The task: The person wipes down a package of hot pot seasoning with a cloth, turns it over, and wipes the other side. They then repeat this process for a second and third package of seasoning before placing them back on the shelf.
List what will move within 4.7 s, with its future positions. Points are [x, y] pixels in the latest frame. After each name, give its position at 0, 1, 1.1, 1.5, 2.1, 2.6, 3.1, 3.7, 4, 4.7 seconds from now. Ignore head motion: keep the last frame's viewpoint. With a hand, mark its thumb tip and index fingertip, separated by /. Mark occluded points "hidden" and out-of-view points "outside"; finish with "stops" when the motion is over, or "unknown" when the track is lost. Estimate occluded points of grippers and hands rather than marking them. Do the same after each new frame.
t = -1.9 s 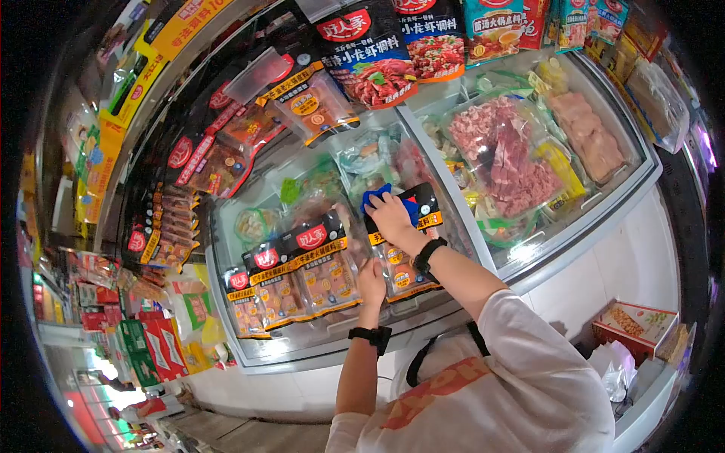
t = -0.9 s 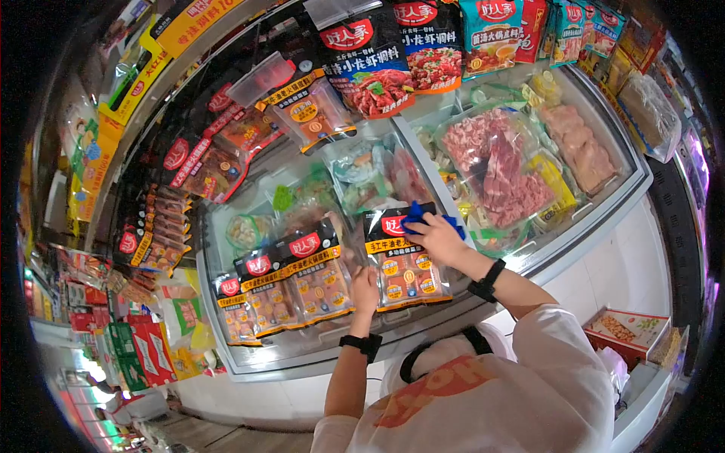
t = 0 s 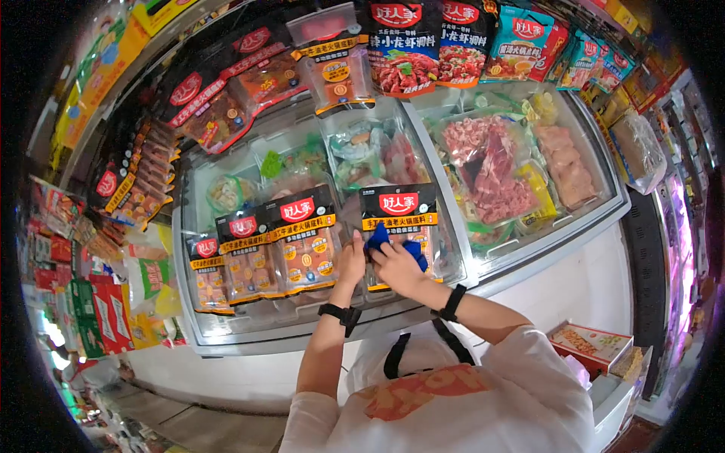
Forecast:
blue cleaning cloth: [393, 246] [418, 289] [427, 287] [426, 279] [442, 279] [464, 267] [444, 218] [444, 225] [450, 256] [391, 251]
left hand: [358, 234]/[362, 247] [370, 246]/[370, 248] [370, 245]/[370, 248] [370, 248]/[369, 249] stops
right hand: [384, 271]/[382, 264] [410, 307]/[401, 293] [421, 306]/[411, 290] [422, 302]/[414, 286] [449, 295]/[440, 286] [463, 287]/[452, 265] [446, 240]/[434, 218] [442, 247]/[431, 230] [454, 278]/[438, 264] [398, 268]/[381, 257]

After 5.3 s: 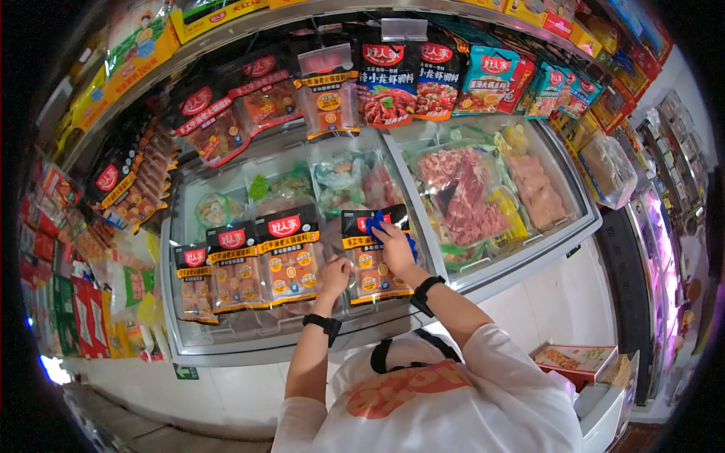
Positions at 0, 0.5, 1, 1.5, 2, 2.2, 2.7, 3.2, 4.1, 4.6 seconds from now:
blue cleaning cloth: [384, 230] [395, 222] [376, 235] [388, 261] [400, 281] [401, 249] [417, 272] [399, 297] [462, 279] [410, 260]
black and orange hot pot seasoning packet: [378, 255] [378, 255] [378, 255] [378, 255] [378, 255] [378, 255] [378, 255] [378, 255] [388, 253] [390, 264]
left hand: [349, 264]/[349, 268] [348, 264]/[348, 265] [349, 266]/[349, 265] [348, 266]/[349, 265] [348, 265]/[349, 266] [348, 266]/[350, 269] [349, 263]/[349, 268] [348, 267]/[350, 269] [405, 269]/[405, 264] [344, 290]/[345, 296]
right hand: [383, 247]/[374, 228] [391, 233]/[383, 220] [374, 253]/[362, 241] [392, 285]/[376, 274] [411, 301]/[393, 290] [408, 266]/[392, 248] [424, 292]/[408, 271] [396, 315]/[381, 305] [464, 295]/[453, 276] [426, 272]/[408, 257]

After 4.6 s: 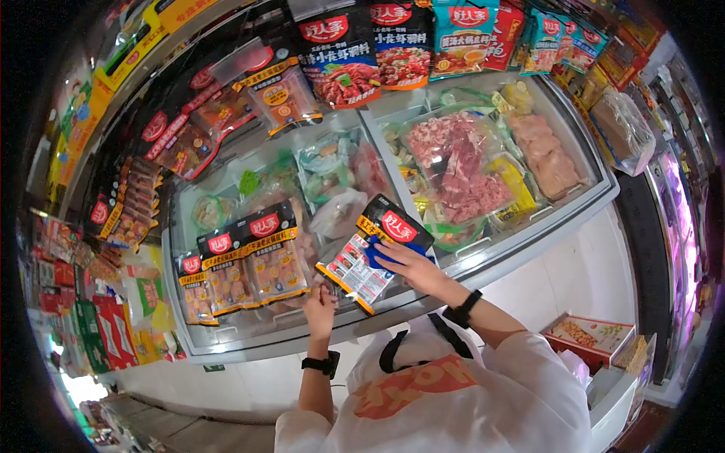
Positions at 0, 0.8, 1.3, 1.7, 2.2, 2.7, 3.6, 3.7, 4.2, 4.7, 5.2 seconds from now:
blue cleaning cloth: [386, 255] [350, 236] [334, 249] [329, 263] [335, 263] [374, 296] [391, 296] [388, 298] [395, 297] [413, 257] [374, 273]
left hand: [326, 287]/[329, 292] [330, 284]/[334, 282] [334, 286]/[335, 281] [332, 289]/[334, 283] [299, 280]/[333, 280] stops
right hand: [407, 266]/[382, 252] [368, 250]/[344, 241] [345, 267]/[329, 255] [336, 285]/[318, 272] [339, 285]/[327, 271] [378, 318]/[364, 309] [396, 317]/[374, 307] [392, 319]/[372, 311] [402, 313]/[377, 305] [421, 278]/[398, 265] [376, 291]/[357, 284]

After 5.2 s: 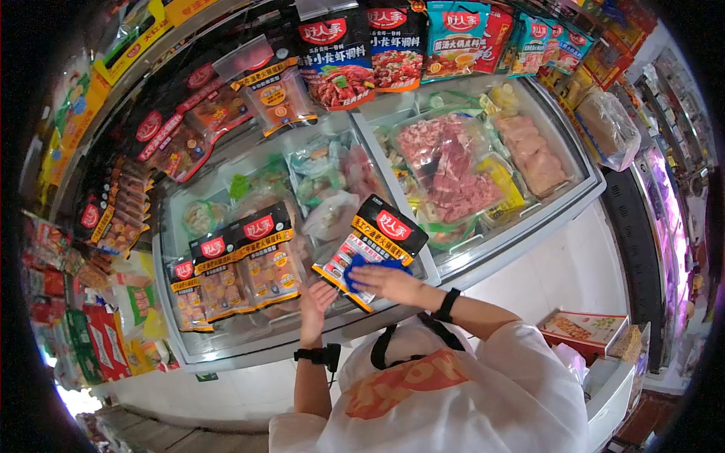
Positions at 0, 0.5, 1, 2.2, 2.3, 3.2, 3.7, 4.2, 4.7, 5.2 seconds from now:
blue cleaning cloth: [372, 272] [343, 277] [364, 287] [348, 240] [367, 222] [421, 242] [398, 203] [440, 248] [459, 230] [457, 228]
left hand: [295, 282]/[325, 282] [296, 283]/[324, 282] [296, 283]/[326, 283] [296, 282]/[325, 283] [296, 284]/[325, 284] [302, 281]/[327, 282] [302, 282]/[326, 283] [303, 280]/[326, 283] [420, 270]/[416, 239] [420, 262]/[419, 248]
right hand: [374, 289]/[355, 283] [347, 296]/[328, 290] [373, 311]/[354, 305] [354, 259]/[340, 251] [376, 239]/[360, 228] [428, 264]/[409, 248] [394, 218]/[382, 205] [453, 268]/[432, 257] [463, 252]/[451, 231] [465, 251]/[450, 232]

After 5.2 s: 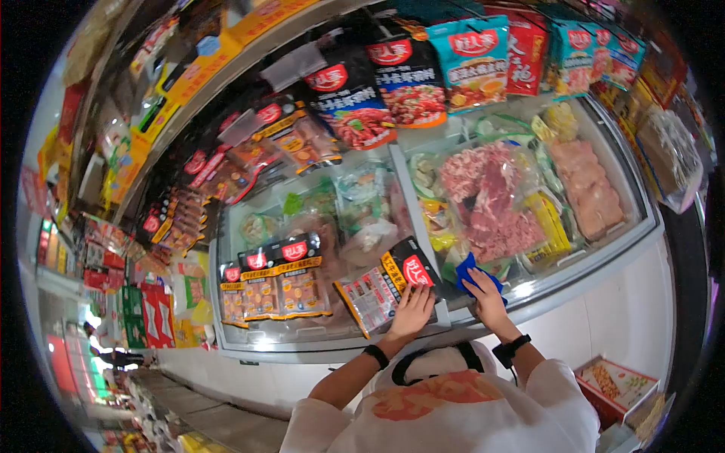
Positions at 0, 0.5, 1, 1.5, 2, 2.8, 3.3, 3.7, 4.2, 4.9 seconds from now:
blue cleaning cloth: [475, 277] [472, 278] [411, 292] [390, 303] [383, 291] [241, 305] [126, 374] [141, 407] [208, 418] [207, 358]
black and orange hot pot seasoning packet: [386, 287] [368, 274] [270, 291] [193, 260] [188, 241] [216, 323] [208, 337] [212, 343] [224, 358] [228, 343]
left hand: [428, 307]/[430, 293] [374, 305]/[374, 293] [219, 300]/[224, 300] [158, 274]/[163, 272] [156, 255]/[160, 253] [180, 329]/[184, 332] [172, 347]/[178, 353] [174, 355]/[183, 359] [188, 372]/[198, 379] [189, 353]/[193, 354]
right hand: [480, 301]/[465, 281] [479, 298]/[464, 281] [420, 304]/[407, 284] [387, 313]/[379, 293] [389, 305]/[379, 286] [244, 326]/[234, 272] [144, 409]/[119, 399] outside/[124, 409] [227, 444]/[195, 420] [212, 371]/[205, 356]

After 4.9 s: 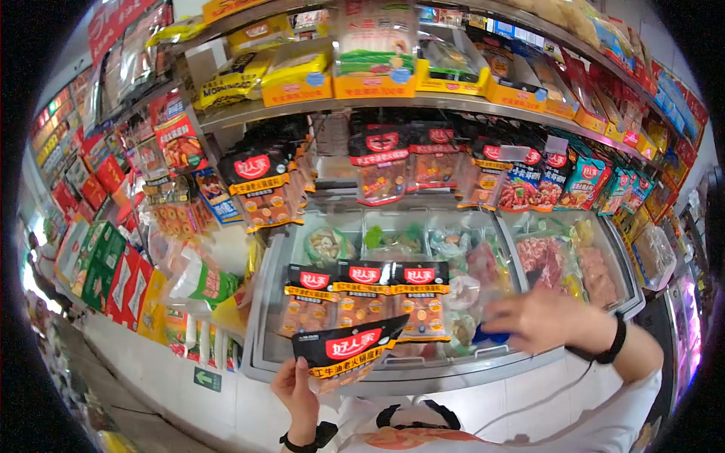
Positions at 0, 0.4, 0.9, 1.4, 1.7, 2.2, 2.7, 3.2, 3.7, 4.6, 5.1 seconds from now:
blue cleaning cloth: [493, 333] [340, 169] [337, 139] [349, 147] [352, 148] [356, 147] [332, 154] [321, 172] [307, 176] [341, 272] [489, 348]
black and orange hot pot seasoning packet: [348, 356] [271, 346] [243, 311] [240, 297] [237, 296] [236, 294] [235, 311] [240, 330] [239, 332] [255, 302] [288, 251]
left hand: [301, 362]/[305, 364] [232, 350]/[238, 352] [212, 314]/[217, 326] [214, 301]/[220, 310] [212, 302]/[219, 310] [210, 302]/[219, 307] [208, 320]/[214, 331] [211, 339]/[218, 346] [212, 341]/[217, 350] [225, 305]/[230, 307] [250, 238]/[257, 238]
right hand: [514, 341]/[492, 330] [344, 163]/[331, 147] [342, 122]/[356, 106] [348, 132]/[348, 122] [358, 141]/[356, 133] [360, 136]/[357, 130] [327, 142]/[323, 140] [320, 161]/[313, 146] [309, 170]/[300, 149] [353, 293]/[328, 273] [485, 366]/[487, 341]

